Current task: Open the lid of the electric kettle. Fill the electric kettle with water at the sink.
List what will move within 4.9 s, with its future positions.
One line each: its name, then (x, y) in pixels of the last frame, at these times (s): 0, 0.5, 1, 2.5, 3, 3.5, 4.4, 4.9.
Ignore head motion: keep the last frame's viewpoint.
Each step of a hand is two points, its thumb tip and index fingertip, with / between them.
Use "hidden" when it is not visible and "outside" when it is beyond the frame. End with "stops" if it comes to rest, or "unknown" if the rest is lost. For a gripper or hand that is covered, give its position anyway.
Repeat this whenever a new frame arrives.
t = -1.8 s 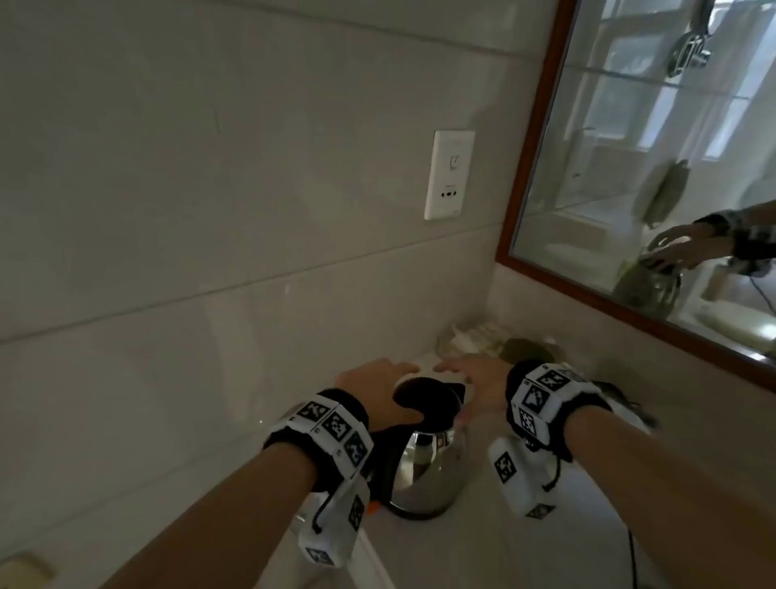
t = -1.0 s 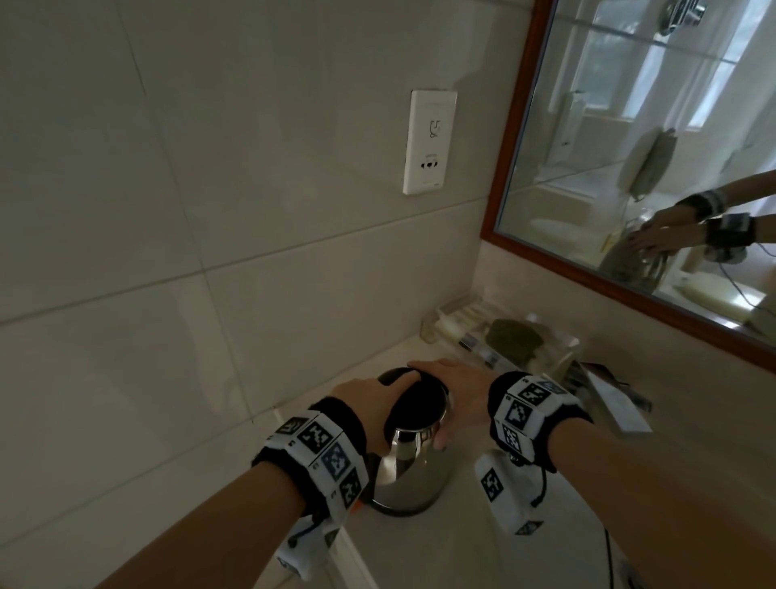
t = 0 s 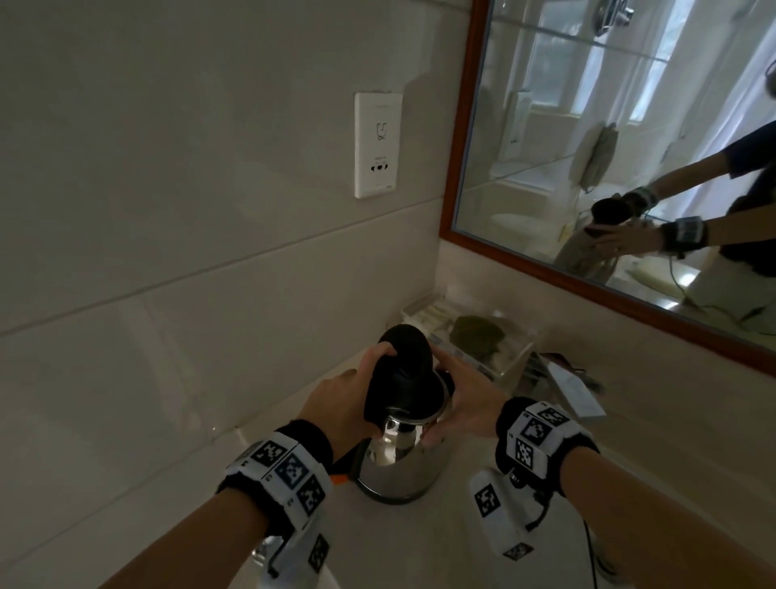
stainless steel electric kettle: (401, 427) (559, 450) (637, 521) (631, 464) (626, 474) (619, 476) (600, 484) (601, 488)
left hand: (383, 422)/(393, 345) (539, 427)/(560, 357) (607, 504)/(607, 418) (591, 458)/(589, 381) (590, 466)/(583, 391) (582, 471)/(577, 397) (568, 481)/(560, 410) (571, 486)/(561, 412)
right hand: (415, 444)/(419, 337) (577, 459)/(581, 354) (651, 521)/(641, 398) (601, 387)/(579, 364) (605, 388)/(575, 363) (603, 389)/(574, 366) (599, 411)/(578, 363) (598, 416)/(577, 365)

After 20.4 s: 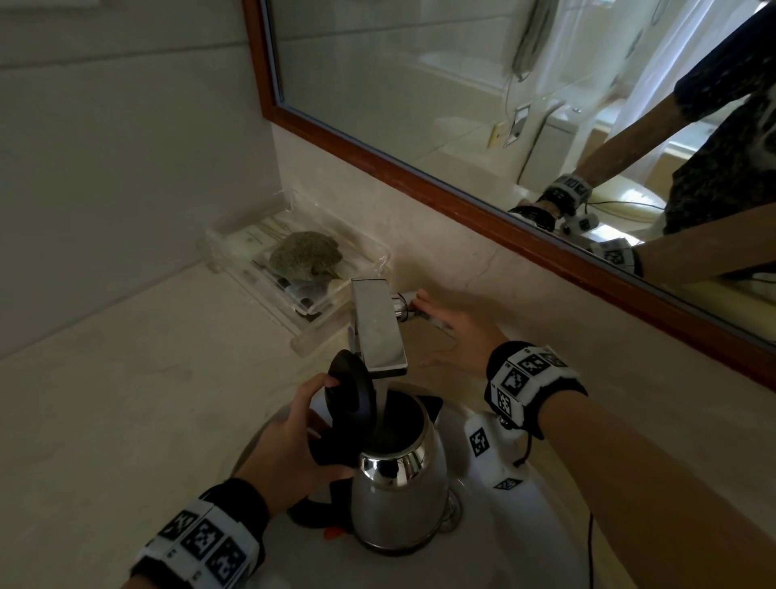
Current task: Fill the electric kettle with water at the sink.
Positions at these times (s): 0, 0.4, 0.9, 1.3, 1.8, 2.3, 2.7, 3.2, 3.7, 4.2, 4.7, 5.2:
right hand: (431, 355)/(415, 296) (422, 361)/(415, 296) (419, 362)/(414, 296) (427, 357)/(413, 297) (430, 355)/(413, 296) (418, 361)/(415, 295) (417, 361)/(415, 296) (417, 363)/(416, 296) (415, 364)/(415, 295) stops

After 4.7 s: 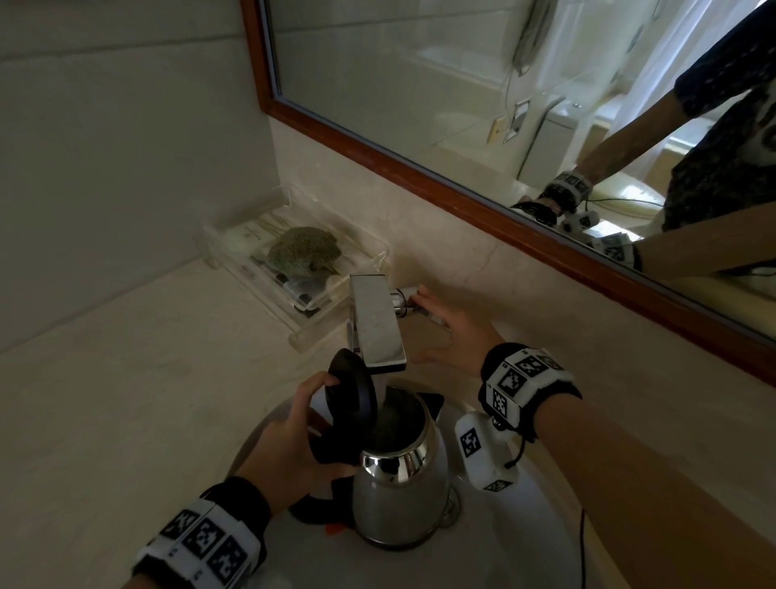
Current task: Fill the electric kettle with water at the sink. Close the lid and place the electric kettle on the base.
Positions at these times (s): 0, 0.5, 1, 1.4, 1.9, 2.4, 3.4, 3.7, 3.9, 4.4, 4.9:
stainless steel electric kettle: (393, 466) (392, 466) (394, 465) (397, 478) (406, 495) (409, 494) (411, 495) (439, 490) (476, 505) outside hidden
left hand: (358, 465)/(332, 369) (360, 468)/(334, 370) (357, 469)/(333, 373) (356, 486)/(348, 395) (381, 508)/(394, 429) (387, 493)/(427, 444) (385, 480)/(432, 417) (416, 473)/(460, 396) (453, 495)/(527, 407) outside unknown
right hand: (412, 359)/(414, 292) (409, 360)/(414, 291) (393, 370)/(404, 293) (430, 472)/(453, 363) (426, 521)/(453, 423) (422, 530)/(443, 445) (425, 537)/(451, 451) (455, 527)/(487, 445) (502, 543)/(534, 454) outside unknown

